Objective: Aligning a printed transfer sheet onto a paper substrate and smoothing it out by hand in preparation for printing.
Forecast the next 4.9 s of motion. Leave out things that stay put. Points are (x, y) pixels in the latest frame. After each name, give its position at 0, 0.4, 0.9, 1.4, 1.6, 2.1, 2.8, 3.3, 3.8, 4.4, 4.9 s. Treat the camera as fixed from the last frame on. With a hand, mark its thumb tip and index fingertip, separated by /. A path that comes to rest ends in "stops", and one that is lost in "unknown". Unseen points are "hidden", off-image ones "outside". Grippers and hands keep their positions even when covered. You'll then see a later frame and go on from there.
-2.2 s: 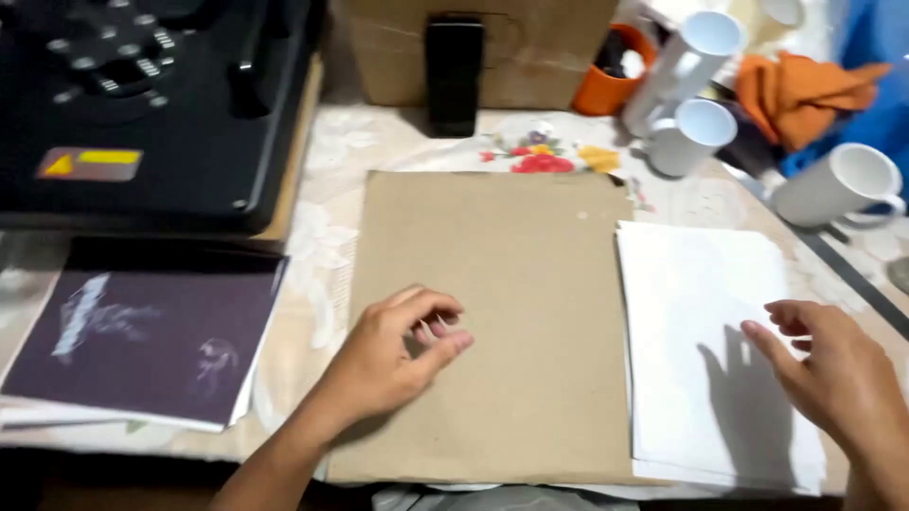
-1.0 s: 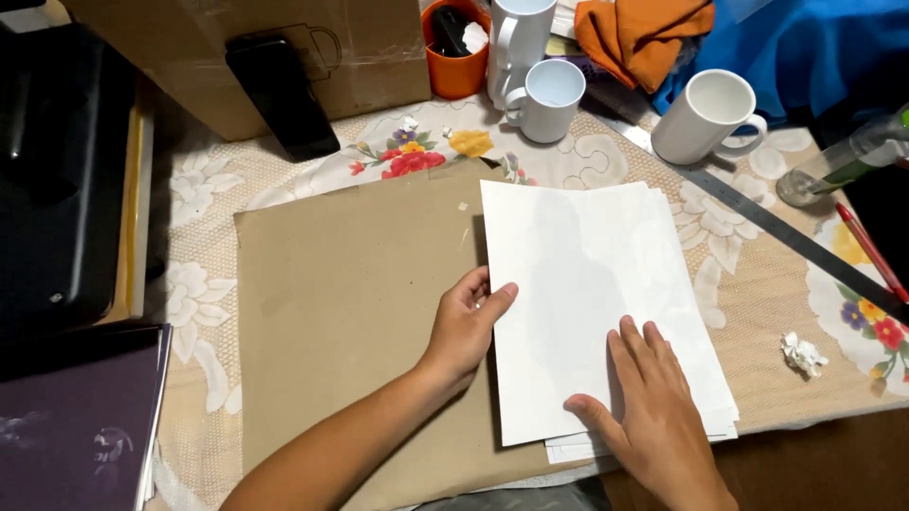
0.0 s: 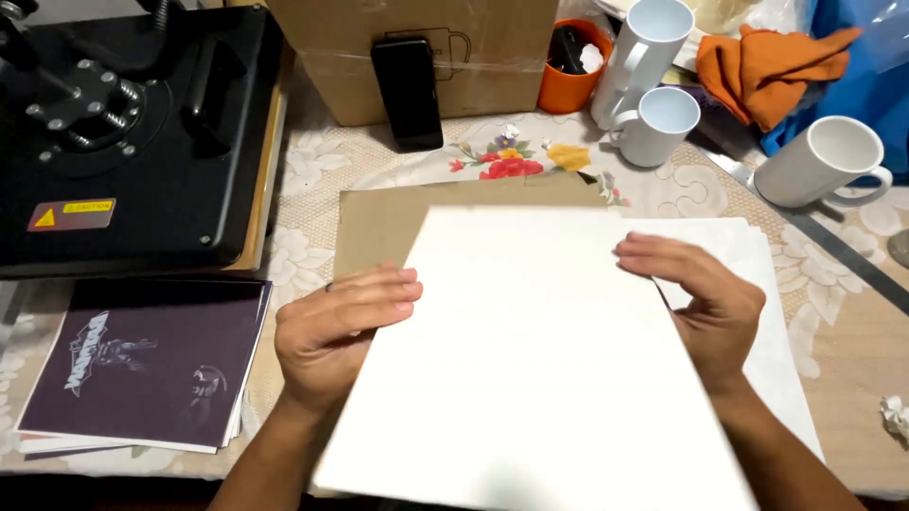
white transfer sheet with taped backing: (528, 348) (495, 346) (506, 300) (514, 331) (503, 339) stops
left hand: (416, 331)/(409, 311) (381, 313)/(377, 300) (416, 288)/(391, 254) (439, 292)/(453, 267) (443, 299)/(448, 284) (429, 258)/(428, 241) (446, 247)/(450, 242) (444, 250)/(445, 254) (444, 250)/(447, 250) (444, 244)/(448, 248) (445, 246)/(464, 240)
right hand: (620, 277)/(623, 265) (605, 264)/(590, 260) (571, 301)/(564, 281) (454, 427)/(426, 316) (480, 329)/(471, 268) (459, 325)/(460, 267) (456, 320)/(459, 269) stops

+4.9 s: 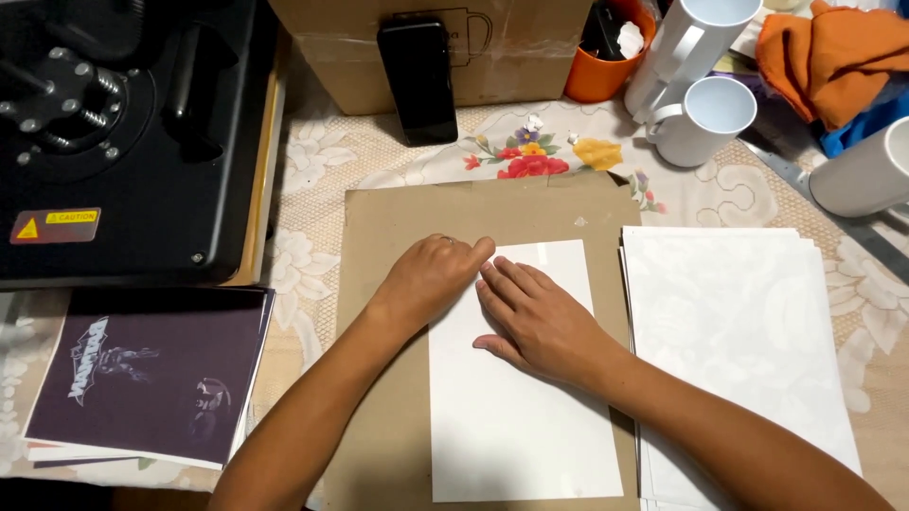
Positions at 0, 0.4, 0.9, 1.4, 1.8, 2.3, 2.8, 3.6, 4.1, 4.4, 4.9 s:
left hand: (461, 259)/(482, 254) (459, 263)/(478, 258) (463, 260)/(476, 257) (471, 266)/(479, 267) (462, 258)/(459, 257) (470, 256)/(481, 259) (463, 252)/(470, 255) (459, 245)/(467, 247) (459, 244)/(467, 248) (460, 239)/(469, 243) (459, 234)/(467, 238)

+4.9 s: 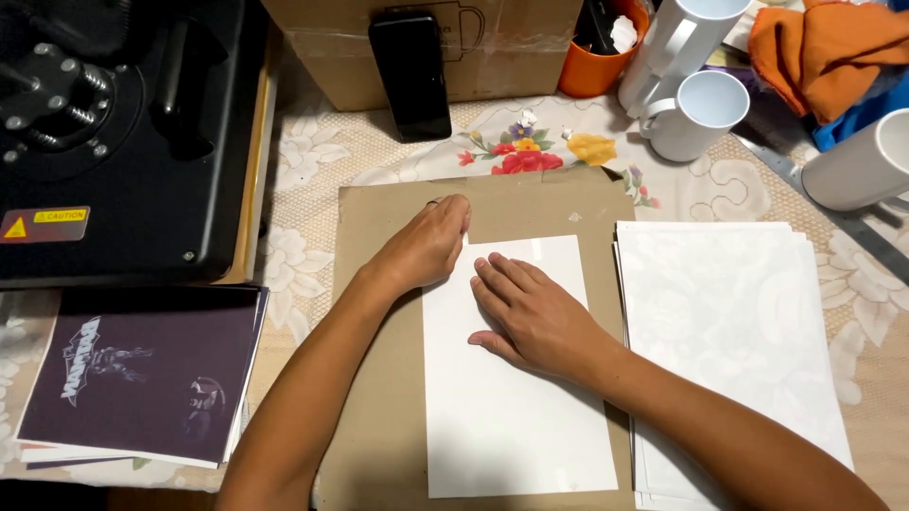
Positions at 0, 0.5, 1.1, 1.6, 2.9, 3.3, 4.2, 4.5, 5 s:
left hand: (453, 230)/(461, 233) (457, 222)/(454, 210) (525, 262)/(526, 247) (531, 256)/(557, 237) (533, 256)/(555, 251) (535, 255)/(560, 251) (542, 250)/(561, 238) (545, 250)/(562, 247) (530, 247)/(537, 237)
right hand: (469, 338)/(471, 283) (469, 337)/(471, 282) (476, 333)/(481, 294) (477, 330)/(486, 301) (475, 332)/(486, 305) (480, 332)/(490, 312) (478, 332)/(488, 310) (487, 333)/(494, 321) (479, 332)/(489, 310)

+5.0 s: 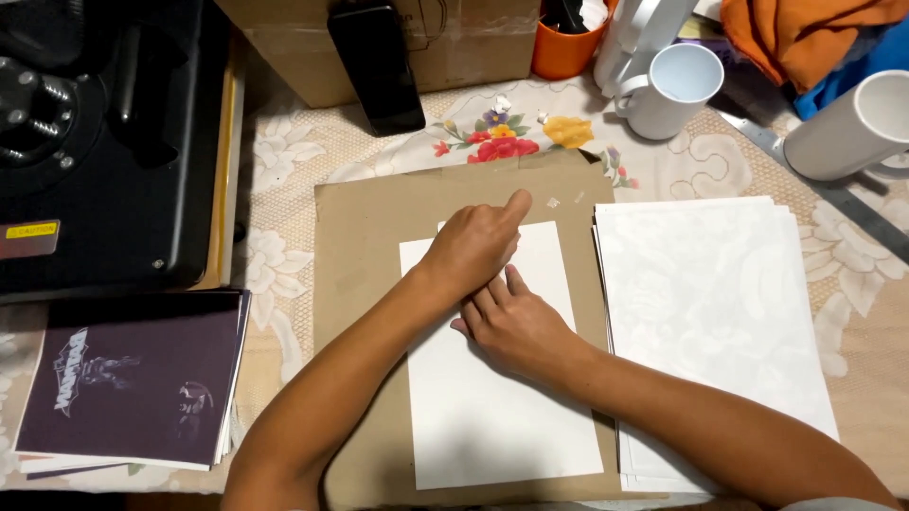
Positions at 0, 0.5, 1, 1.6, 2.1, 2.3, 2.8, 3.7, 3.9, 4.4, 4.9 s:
left hand: (509, 234)/(515, 224) (539, 240)/(531, 232) (508, 240)/(515, 236) (508, 232)/(512, 230) (507, 226)/(509, 228) (505, 225)/(509, 226) (504, 221)/(509, 223) (506, 219)/(512, 219) (508, 217)/(513, 216) (501, 208)/(509, 208) (486, 150)/(476, 145)
right hand: (463, 323)/(473, 300) (465, 325)/(473, 302) (456, 321)/(467, 293) (459, 323)/(464, 292) (457, 325)/(460, 289) stops

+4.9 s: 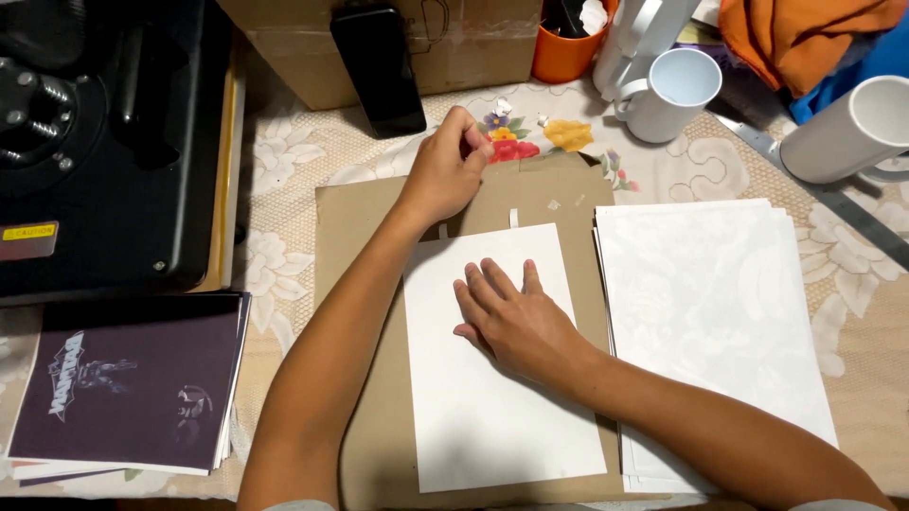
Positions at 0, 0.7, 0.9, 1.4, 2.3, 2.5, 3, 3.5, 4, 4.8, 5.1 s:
white transfer sheet with taped backing: (494, 351) (494, 357) (495, 352) (503, 332) (477, 334) (488, 336) stops
left hand: (487, 151)/(476, 146) (402, 359)/(389, 331) (406, 354)/(390, 325) (191, 387)/(101, 202) (432, 405)/(406, 364) (409, 380)/(381, 359) (408, 234)/(415, 225) (415, 230)/(433, 207) (416, 228)/(427, 219) (412, 223)/(408, 214) (412, 220)/(410, 212)
right hand: (458, 326)/(456, 289) (596, 339)/(593, 282) (592, 317)/(596, 278) (526, 277)/(488, 247) (523, 253)/(516, 234) (481, 301)/(469, 285) (444, 312)/(438, 274) stops

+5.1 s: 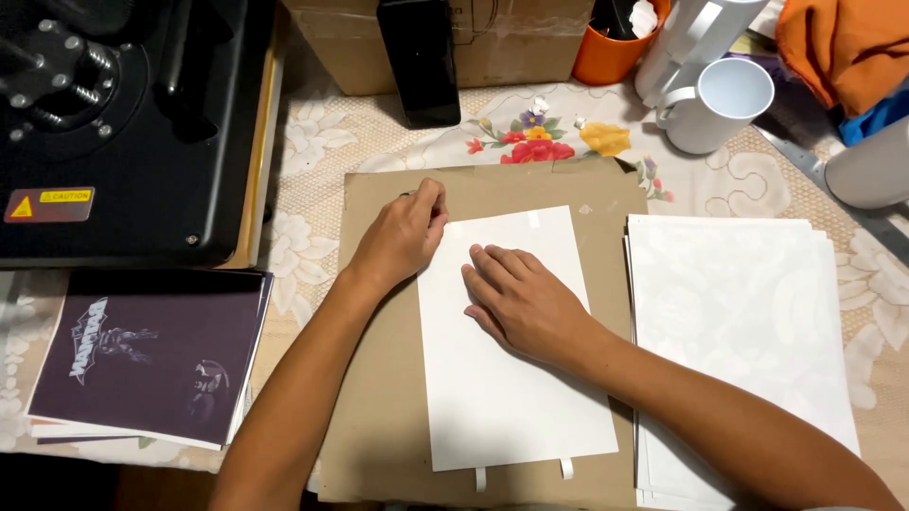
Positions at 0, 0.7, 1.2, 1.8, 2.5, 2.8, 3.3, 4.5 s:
left hand: (440, 217)/(439, 209) (536, 96)/(532, 88) (535, 131)/(523, 105) (462, 187)/(454, 175) (449, 232)/(445, 233) (449, 228)/(452, 232) (450, 232)/(452, 238) (449, 229)/(462, 231)

